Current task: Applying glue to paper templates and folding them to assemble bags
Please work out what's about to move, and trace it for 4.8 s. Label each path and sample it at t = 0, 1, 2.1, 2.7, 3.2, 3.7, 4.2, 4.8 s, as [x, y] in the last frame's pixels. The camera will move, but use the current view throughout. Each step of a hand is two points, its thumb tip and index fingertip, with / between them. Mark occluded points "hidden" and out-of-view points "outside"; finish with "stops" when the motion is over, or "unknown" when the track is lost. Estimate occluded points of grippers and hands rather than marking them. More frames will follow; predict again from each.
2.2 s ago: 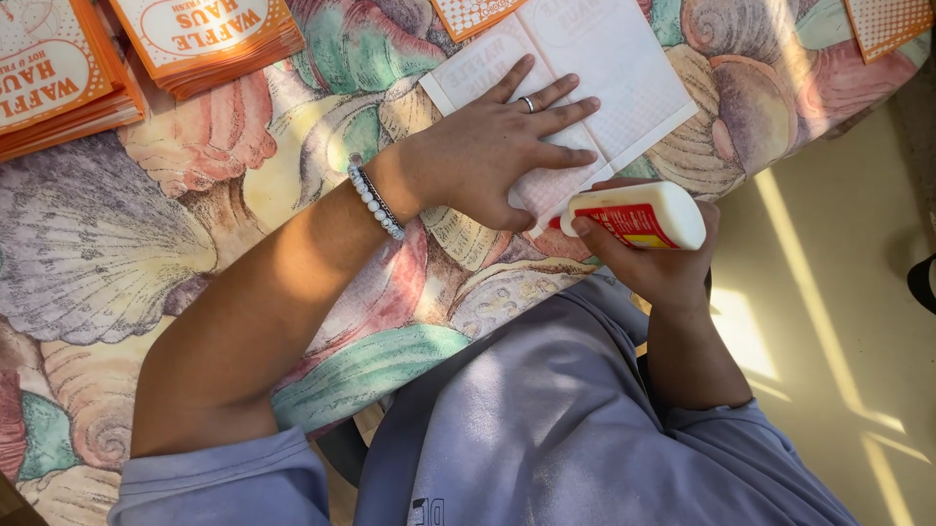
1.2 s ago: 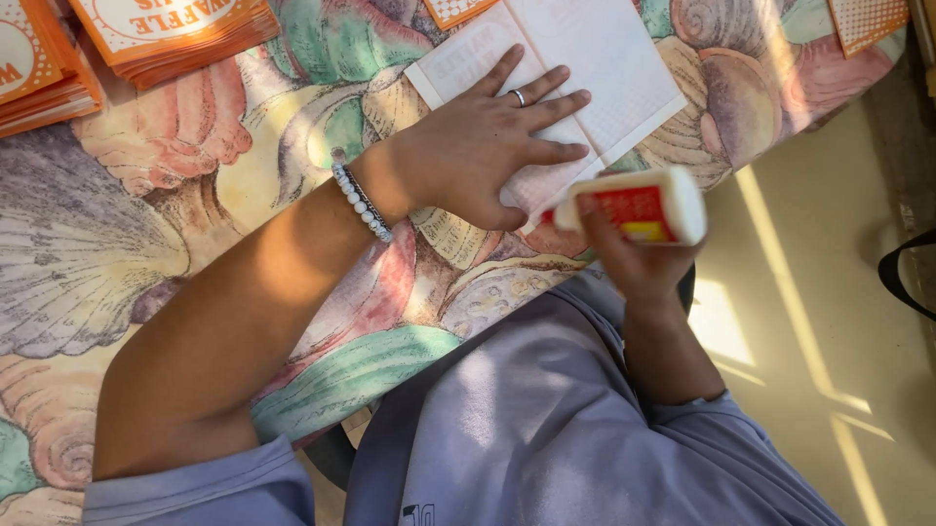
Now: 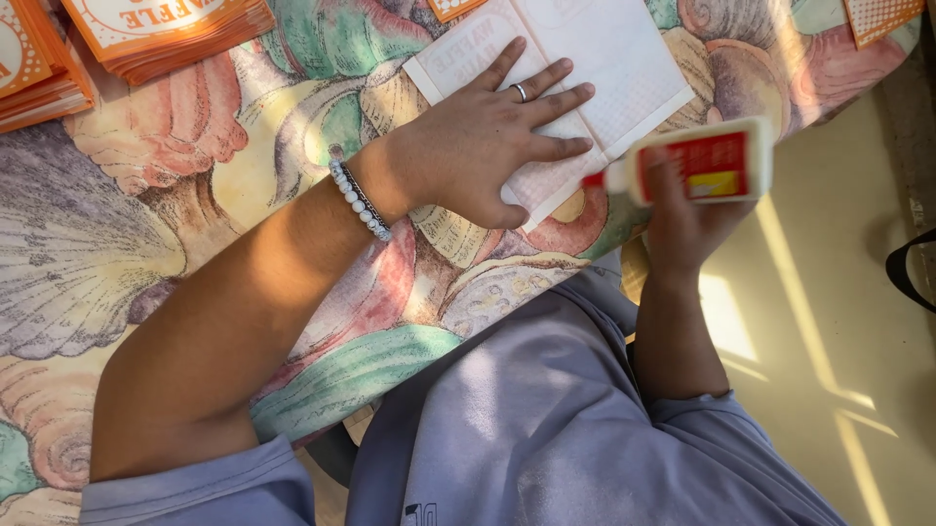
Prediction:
white glue bottle with red label: [690, 165] [808, 115] [640, 209] [710, 162] [736, 146] [744, 138] [753, 141] [752, 134]
orange and white paper bag template: [559, 80] [531, 101] [551, 85] [547, 79] [546, 78] stops
left hand: [518, 219]/[589, 147] [550, 206]/[594, 128] [541, 206]/[557, 129] stops
right hand: [652, 152]/[722, 125] [850, 98]/[765, 106] [579, 202]/[608, 185] [649, 148]/[712, 128] [683, 133]/[749, 139] [693, 128]/[760, 136] [715, 116]/[771, 133] [717, 111]/[777, 127]

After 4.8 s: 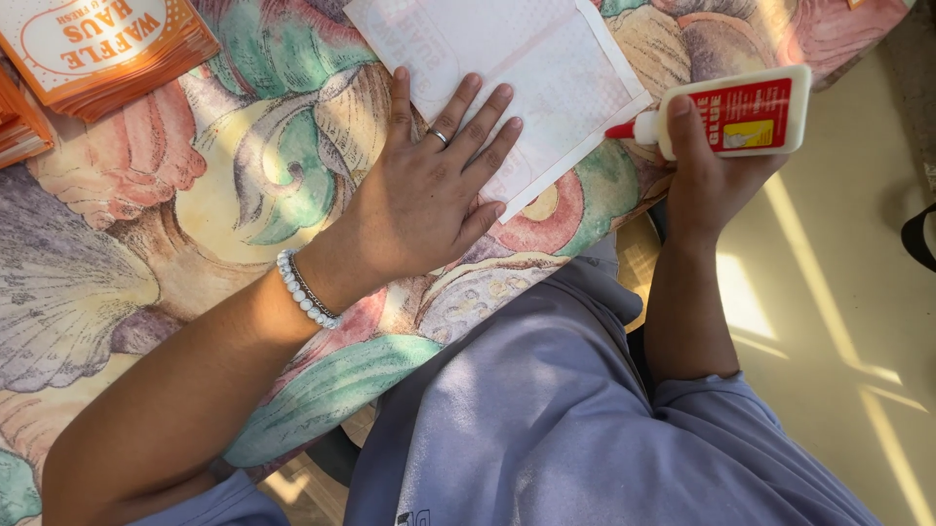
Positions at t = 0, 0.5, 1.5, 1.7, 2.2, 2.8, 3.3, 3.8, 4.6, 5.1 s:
white glue bottle with red label: [724, 117] [780, 48] [756, 39] stops
orange and white paper bag template: [505, 69] [512, 80] [587, 145] [605, 167] [552, 185] [548, 155] [532, 188] [519, 224] [500, 184] [524, 147]
left hand: [509, 207]/[521, 123] [504, 210]/[525, 143] [486, 228]/[505, 228] [451, 257]/[460, 258] [500, 189]/[509, 209] [500, 166]/[507, 106] [489, 154]/[497, 125] [475, 155]/[478, 135] [468, 119]/[456, 113] [423, 97]/[412, 88]
right hand: [693, 92]/[758, 104] [734, 34]/[774, 57] [602, 98]/outside [603, 97]/[602, 76] [594, 95]/[594, 21] [551, 127]/outside [590, 138]/[766, 4] [545, 151]/[645, 1] [545, 206]/[561, 53] [619, 110]/[739, 16]

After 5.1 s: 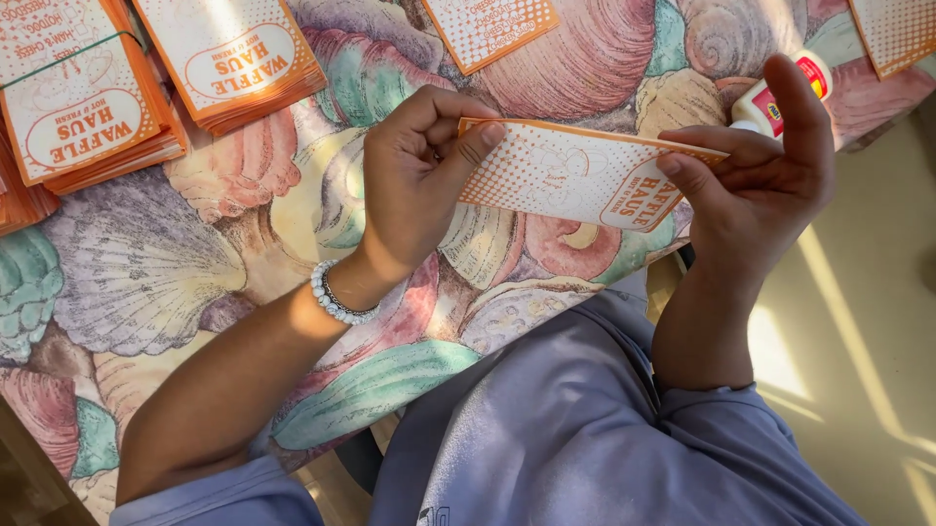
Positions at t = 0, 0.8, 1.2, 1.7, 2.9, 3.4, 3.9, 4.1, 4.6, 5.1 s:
orange and white paper bag template: [578, 175] [584, 183] [567, 188] [569, 188] [579, 181] [762, 124] [859, 20] hidden hidden hidden
left hand: [499, 128]/[490, 120] [504, 143]/[505, 127] [504, 228]/[527, 178] [502, 247]/[520, 187] [506, 267]/[535, 221] [549, 326]/[583, 293] [523, 288]/[561, 259] [523, 287]/[558, 258] [514, 289]/[551, 265] [520, 254]/[539, 228]
right hand: [662, 150]/[774, 77] [646, 127]/[687, 61] [594, 145]/[586, 128] [638, 131]/[614, 119] [734, 168]/[761, 145] [774, 142]/[844, 98] outside/[912, 12] outside/[870, 2] outside/[881, 18] [700, 8]/outside

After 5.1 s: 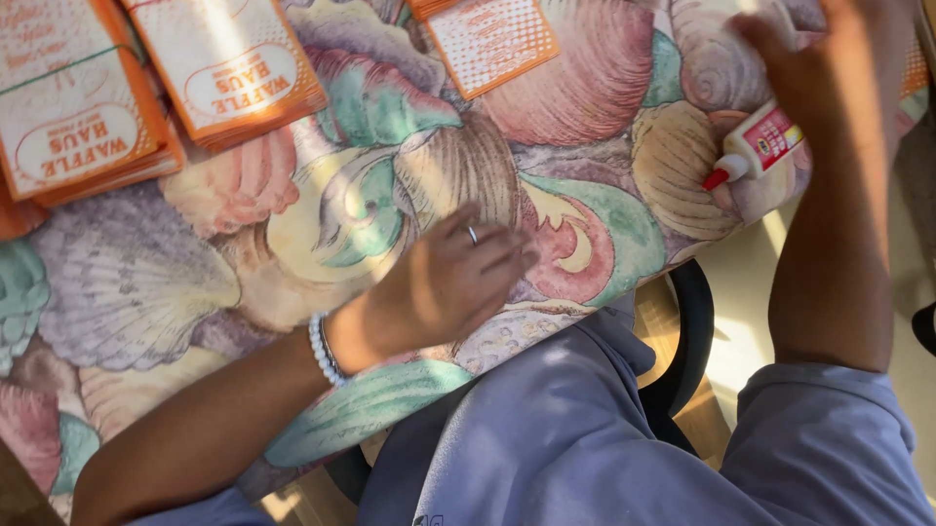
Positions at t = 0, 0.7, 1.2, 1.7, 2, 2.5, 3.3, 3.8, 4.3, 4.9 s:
white glue bottle with red label: [760, 142] [760, 142] [760, 142] [760, 142] [760, 142] [760, 142] [767, 124] [791, 240] [653, 221] [618, 258]
orange and white paper bag template: [491, 44] [483, 28] [552, 117] [557, 119] [531, 157] [542, 151] [583, 142] [571, 136] [578, 141] [583, 147]
left hand: [514, 279]/[534, 254] [427, 78]/outside [529, 159]/[510, 166] [536, 167]/[523, 156] [499, 169]/[557, 108] [540, 274]/[501, 240] [579, 201]/[618, 146] [523, 250]/[606, 157] [523, 249]/[609, 175] [513, 253]/[604, 189]
right hand: [693, 45]/[741, 20] [493, 63]/[493, 60] [616, 181]/[614, 171] [575, 189]/[607, 139] [530, 252]/[608, 162] [596, 225]/[594, 162] [740, 126]/[769, 98] [808, 244]/[851, 238] [595, 229]/[639, 205] [573, 247]/[603, 235]

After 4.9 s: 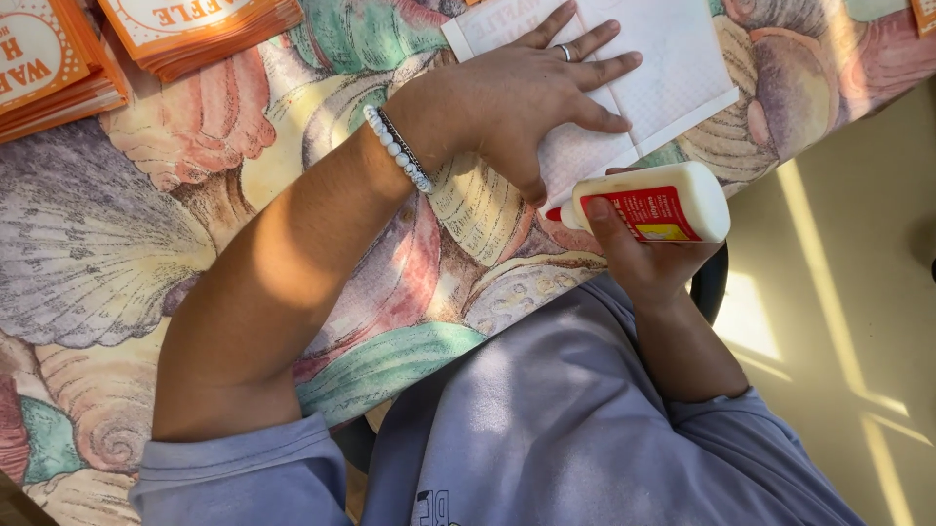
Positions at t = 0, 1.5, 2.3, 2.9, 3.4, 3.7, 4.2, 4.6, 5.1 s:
white glue bottle with red label: [646, 206] [704, 181] [713, 173] [857, 132] [828, 135] [783, 151] [719, 168] [724, 190] [695, 198]
orange and white paper bag template: [603, 80] [603, 84] [607, 83] [590, 96] [591, 78] [616, 73] [603, 71] [596, 74] [594, 77]
left hand: [526, 205]/[628, 127] [521, 205]/[627, 130] [523, 203]/[628, 129] [582, 207]/[631, 133] [653, 159]/[662, 75] [625, 189]/[643, 125] [598, 196]/[634, 140] [581, 201]/[612, 158] [580, 206]/[615, 156]
right hand: [595, 196]/[628, 181] [664, 159]/[732, 149] [690, 143]/[753, 113] [854, 116]/[821, 134] [834, 122]/[803, 119] [763, 145]/[775, 123] [688, 159]/[729, 134] [683, 174]/[762, 127] [646, 179]/[680, 184]

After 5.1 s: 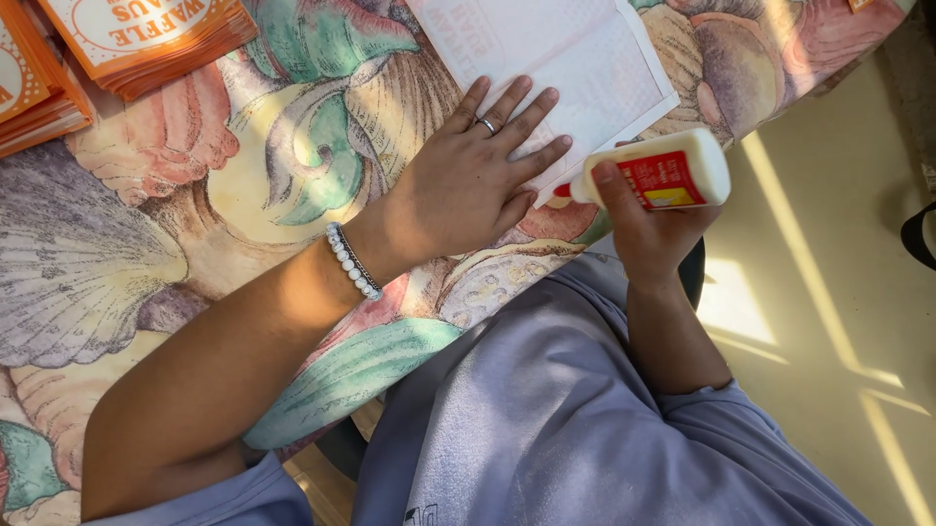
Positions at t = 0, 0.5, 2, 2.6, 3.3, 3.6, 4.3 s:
white glue bottle with red label: [651, 174] [672, 158] [738, 129] [727, 136] [787, 91] [794, 95] [813, 69]
right hand: [603, 160]/[636, 163] [629, 140]/[679, 117] [702, 109]/[750, 131] [704, 110]/[750, 131] [755, 68]/[778, 93] [763, 67]/[768, 95] [801, 41]/[789, 63]

